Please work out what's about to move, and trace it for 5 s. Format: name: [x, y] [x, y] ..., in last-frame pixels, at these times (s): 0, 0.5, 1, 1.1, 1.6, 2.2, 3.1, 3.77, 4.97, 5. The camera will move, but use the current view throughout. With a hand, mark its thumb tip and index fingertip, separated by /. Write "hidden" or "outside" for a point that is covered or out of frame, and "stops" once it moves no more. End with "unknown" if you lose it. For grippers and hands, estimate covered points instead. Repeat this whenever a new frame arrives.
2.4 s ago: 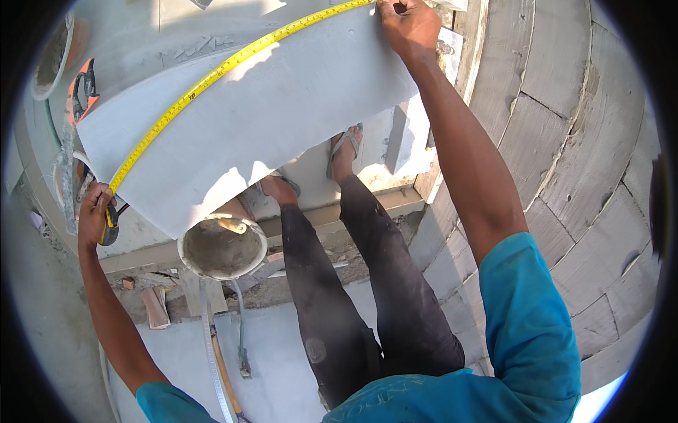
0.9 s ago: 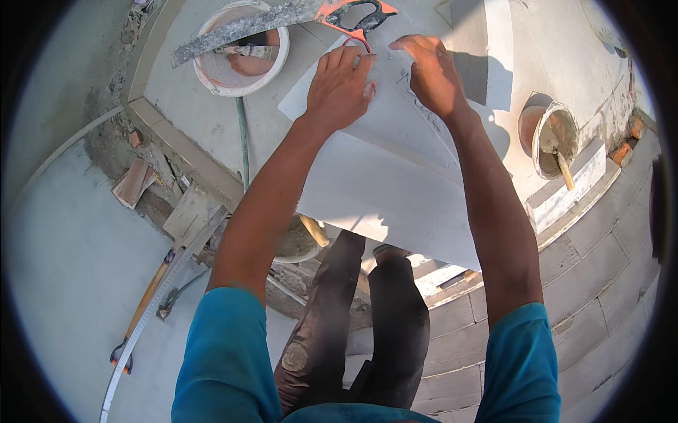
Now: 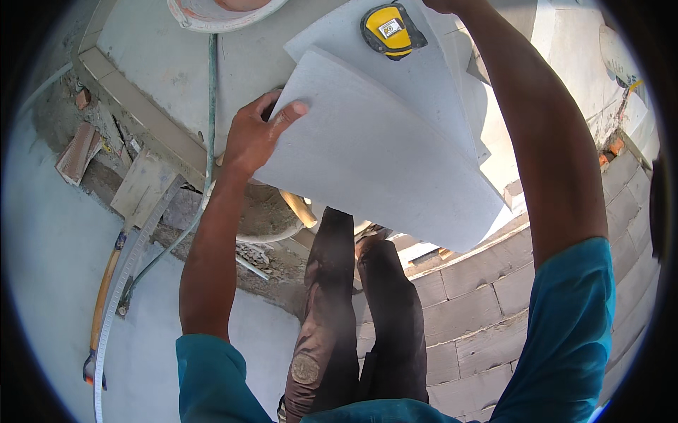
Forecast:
white lightweight concrete block: [376, 153] [360, 148] [383, 152] [381, 150] [397, 155] [381, 146] [392, 160] [401, 156] [395, 167] [394, 167]
hand saw with orange handle: hidden hidden [515, 285] [493, 295] [439, 305] [449, 305] [426, 291] [383, 312] [431, 244] [434, 241]
left hand: [309, 106]/[282, 100] [243, 64]/[221, 65] [439, 162]/[452, 126] [465, 189]/[473, 153] [488, 203]/[475, 168] [495, 227]/[496, 209] [468, 217]/[467, 193] [472, 213]/[467, 187] [441, 221]/[455, 190] [443, 219]/[457, 187]
right hand: outside outside [491, 332]/[499, 329] [473, 343]/[479, 340] [441, 358]/[436, 346] [441, 354]/[439, 342] [426, 343]/[434, 329] [395, 364]/[406, 350] [406, 345]/[404, 339] [407, 343]/[405, 338]

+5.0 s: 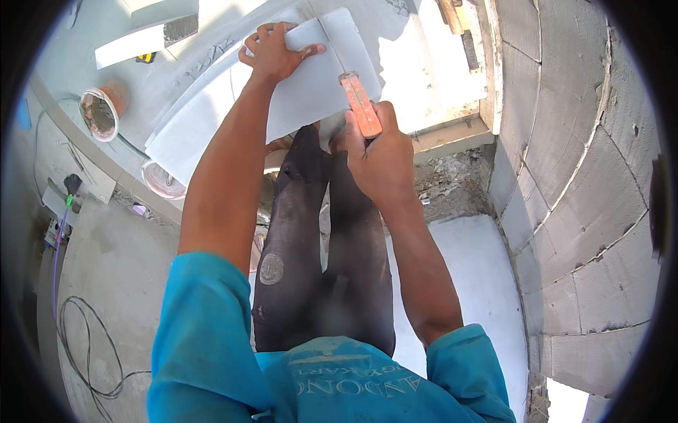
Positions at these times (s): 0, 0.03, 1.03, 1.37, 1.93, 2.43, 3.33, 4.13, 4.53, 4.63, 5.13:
white lightweight concrete block: [265, 93] [266, 93] [265, 84] stops
hand saw with orange handle: [345, 72] [342, 69] [394, 190] [399, 205] [355, 87] [362, 114] [395, 191] [380, 158] [360, 109] [387, 189] [388, 181]
left hand: [322, 52]/[292, 28] [320, 49]/[290, 27] [314, 41]/[283, 16] [313, 45]/[285, 20] [314, 40]/[281, 15] [311, 47]/[281, 22] [309, 43]/[278, 17] [307, 40]/[275, 15] [315, 50]/[283, 23] [316, 44]/[284, 17] [312, 42]/[282, 15]
right hand: [374, 214]/[389, 202] [371, 210]/[388, 200] [394, 243]/[399, 229] [398, 271]/[404, 252] [364, 159]/[379, 156] [376, 198]/[388, 190] [388, 236]/[396, 226] [385, 212]/[390, 210] [361, 194]/[377, 172] [385, 252]/[393, 231] [385, 236]/[396, 225]

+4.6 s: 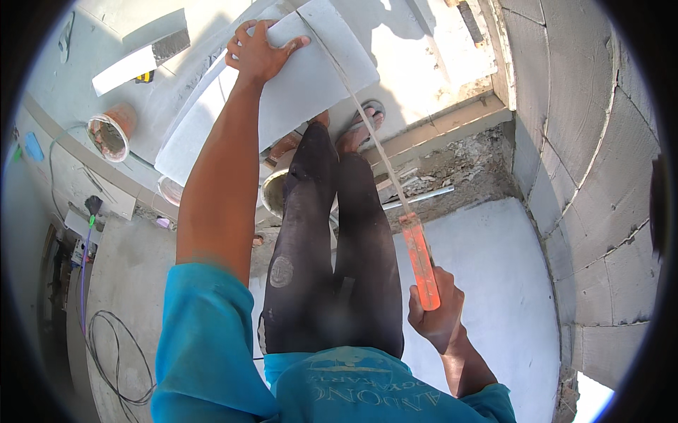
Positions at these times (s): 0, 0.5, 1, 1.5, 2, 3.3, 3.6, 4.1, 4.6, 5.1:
white lightweight concrete block: [265, 91] [268, 91] [275, 90] [268, 91] [275, 89] [273, 92] [277, 87] [275, 84] [280, 91] [268, 87]
hand saw with orange handle: [397, 188] [398, 179] [355, 99] [366, 113] [384, 143] [401, 176] [369, 117] [412, 207] [407, 183] [380, 137]
left hand: [309, 43]/[273, 21] [305, 42]/[271, 19] [298, 37]/[263, 17] [291, 29]/[255, 17] [297, 18]/[258, 21] [289, 19]/[251, 21] [292, 20]/[249, 19] [293, 23]/[258, 22] [303, 15]/[264, 6] [342, 9]/outside
right hand: [398, 258]/[406, 234] [398, 239]/[410, 226] [374, 167]/[385, 160] [370, 161]/[383, 145] [391, 221]/[405, 185] [403, 231]/[408, 198] [381, 185]/[389, 156] [411, 247]/[419, 216] [408, 224]/[416, 201] [378, 197]/[387, 170]

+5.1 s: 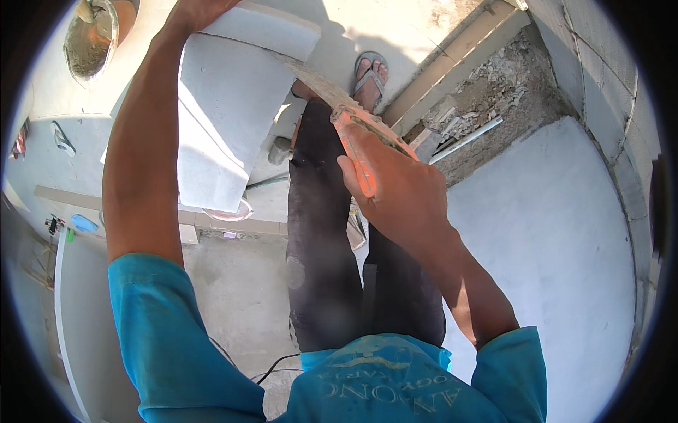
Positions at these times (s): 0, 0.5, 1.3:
hand saw with orange handle: [337, 104] [402, 158] [417, 161]
right hand: [362, 176]/[362, 139] [419, 213]/[415, 178] [430, 204]/[428, 176]

